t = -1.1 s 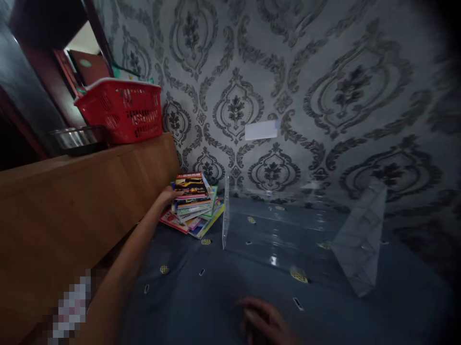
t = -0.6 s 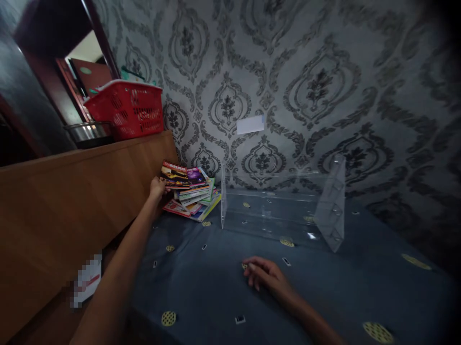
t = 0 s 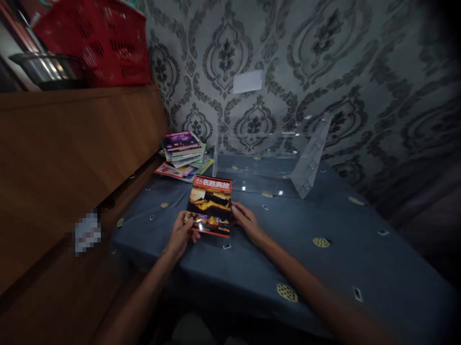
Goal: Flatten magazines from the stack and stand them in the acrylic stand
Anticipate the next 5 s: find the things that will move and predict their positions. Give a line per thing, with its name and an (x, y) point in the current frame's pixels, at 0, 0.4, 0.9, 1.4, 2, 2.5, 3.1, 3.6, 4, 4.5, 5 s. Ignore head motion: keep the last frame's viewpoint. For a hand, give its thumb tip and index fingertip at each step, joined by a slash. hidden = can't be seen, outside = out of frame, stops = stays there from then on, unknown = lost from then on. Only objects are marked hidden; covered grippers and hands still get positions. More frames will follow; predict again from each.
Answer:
red magazine with Great Wall cover: (210, 206) (227, 228) (226, 228) (226, 228) (225, 228) (229, 229) (224, 225) (224, 223) (226, 225) stops
left hand: (195, 216)/(191, 216) (201, 218)/(203, 219) (207, 212)/(211, 202) (206, 212)/(210, 203) (214, 216)/(213, 204) (225, 243)/(214, 215) (221, 240)/(214, 213) (222, 241)/(220, 217) (223, 243)/(222, 218) (221, 224)/(224, 216) (221, 211)/(222, 202)
right hand: (231, 207)/(225, 204) (242, 213)/(239, 209) (228, 219)/(223, 212) (223, 216)/(227, 203) (226, 216)/(234, 204) (228, 217)/(236, 206) (232, 245)/(229, 226) (234, 247)/(228, 225) (229, 243)/(228, 225) (232, 226)/(230, 213) (231, 226)/(234, 209)

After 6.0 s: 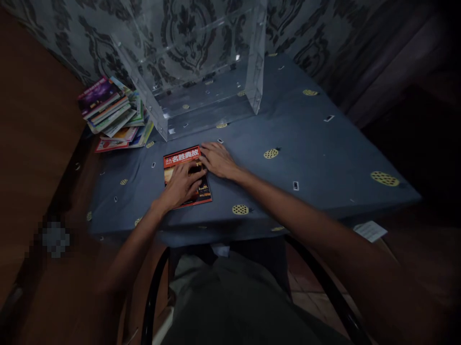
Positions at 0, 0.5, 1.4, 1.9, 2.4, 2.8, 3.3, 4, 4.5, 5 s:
red magazine with Great Wall cover: (187, 176) (185, 179) (185, 177) (183, 176) (175, 165) (170, 171) (171, 169) (160, 155) (171, 95) (173, 111)
left hand: (201, 181)/(207, 171) (203, 210)/(215, 200) (187, 194)/(173, 175) (169, 170)/(166, 166) (160, 163)/(161, 153) (159, 173)/(161, 169) (170, 178)/(176, 173) (157, 156)/(162, 153) (161, 114)/(163, 110) (158, 118)/(159, 116)
right hand: (199, 157)/(198, 151) (192, 163)/(198, 148) (193, 174)/(191, 159) (194, 175)/(189, 158) (184, 175)/(180, 172) (185, 177)/(184, 177) (187, 173)/(180, 171) (184, 149)/(178, 151) (185, 104)/(178, 100) (189, 112)/(185, 108)

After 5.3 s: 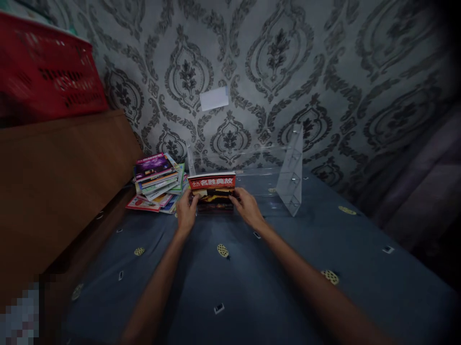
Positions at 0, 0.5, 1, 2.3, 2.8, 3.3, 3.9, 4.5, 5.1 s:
purple magazine with pink title: (153, 166) (153, 166) (153, 166) (153, 166) (152, 165) (150, 167) (149, 192) (181, 224) (179, 232)
left hand: (197, 194)/(198, 192) (192, 193)/(189, 185) (194, 198)/(193, 192) (189, 191)/(190, 193) (145, 172)/(139, 174) (145, 175)/(142, 178) (142, 211)/(140, 208) (168, 249)/(165, 239) (162, 244)/(162, 232)
right hand: (230, 196)/(228, 195) (229, 194)/(229, 196) (230, 194)/(231, 196) (231, 196)/(232, 191) (241, 192)/(244, 188) (246, 192)/(248, 189) (193, 221)/(192, 217) (197, 234)/(197, 224) (194, 242)/(195, 230)

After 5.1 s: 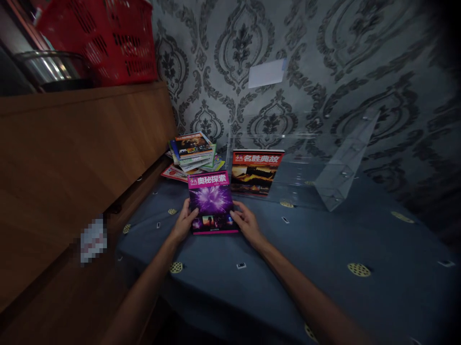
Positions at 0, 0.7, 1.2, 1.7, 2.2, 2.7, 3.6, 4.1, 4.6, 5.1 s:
purple magazine with pink title: (212, 202) (221, 235) (221, 239) (221, 239) (219, 242) (221, 241) (223, 241) (226, 242) stops
left hand: (200, 207)/(197, 199) (208, 225)/(209, 213) (207, 228)/(206, 213) (208, 229)/(206, 214) (203, 224)/(203, 213) (218, 220)/(224, 214) (231, 241)/(246, 238) (233, 287)/(239, 264) (225, 269)/(226, 268) (223, 267)/(223, 268)
right hand: (228, 211)/(227, 203) (245, 233)/(243, 224) (209, 229)/(200, 218) (215, 221)/(220, 208) (226, 227)/(232, 213) (251, 208)/(245, 202) (245, 212)/(239, 207) (248, 221)/(240, 217) (250, 266)/(245, 264) (246, 266)/(246, 273)

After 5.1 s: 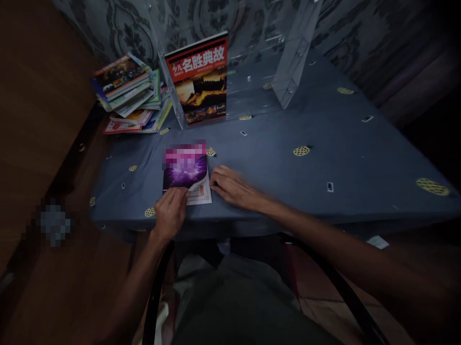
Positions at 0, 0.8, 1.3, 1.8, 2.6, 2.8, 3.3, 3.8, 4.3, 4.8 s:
purple magazine with pink title: (187, 173) (187, 174) (187, 174) (186, 170) (169, 162) (177, 171) (194, 174) stops
left hand: (187, 193)/(189, 195) (186, 192)/(175, 181) (176, 179)/(164, 173) (176, 176)/(173, 172) (163, 176)/(164, 178) (163, 177)/(167, 175) (174, 178)/(174, 174) (171, 183)/(172, 177) (210, 184)/(203, 162) (208, 184)/(205, 166)
right hand: (210, 185)/(212, 190) (216, 198)/(213, 196) (215, 197)/(209, 194) (217, 194)/(210, 192) (210, 189)/(209, 186) (215, 181)/(214, 183) (269, 185)/(265, 182) (270, 191)/(264, 190) (201, 159)/(193, 153) (203, 158)/(198, 149)

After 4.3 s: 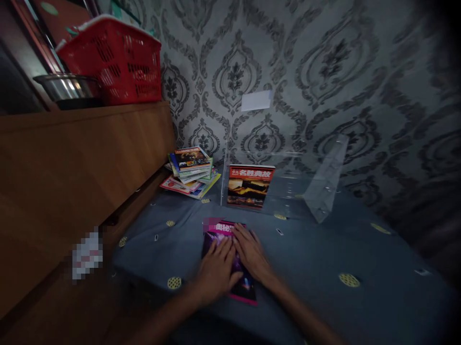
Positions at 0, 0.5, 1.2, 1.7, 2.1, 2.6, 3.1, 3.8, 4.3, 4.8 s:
left hand: (243, 278)/(238, 248) (242, 278)/(240, 254) (233, 275)/(234, 266) (230, 273)/(235, 265) (232, 250)/(229, 233) (225, 233)/(223, 222) (223, 232)/(223, 222) (218, 232)/(224, 222) (228, 249)/(229, 228) (256, 293)/(255, 265)
right hand: (236, 244)/(228, 233) (237, 243)/(233, 231) (235, 240)/(233, 229) (235, 240)/(232, 229) (235, 242)/(231, 230) (236, 242)/(233, 231) (237, 243)/(233, 231) (224, 236)/(221, 221) (228, 233)/(224, 219) (231, 223)/(224, 214)

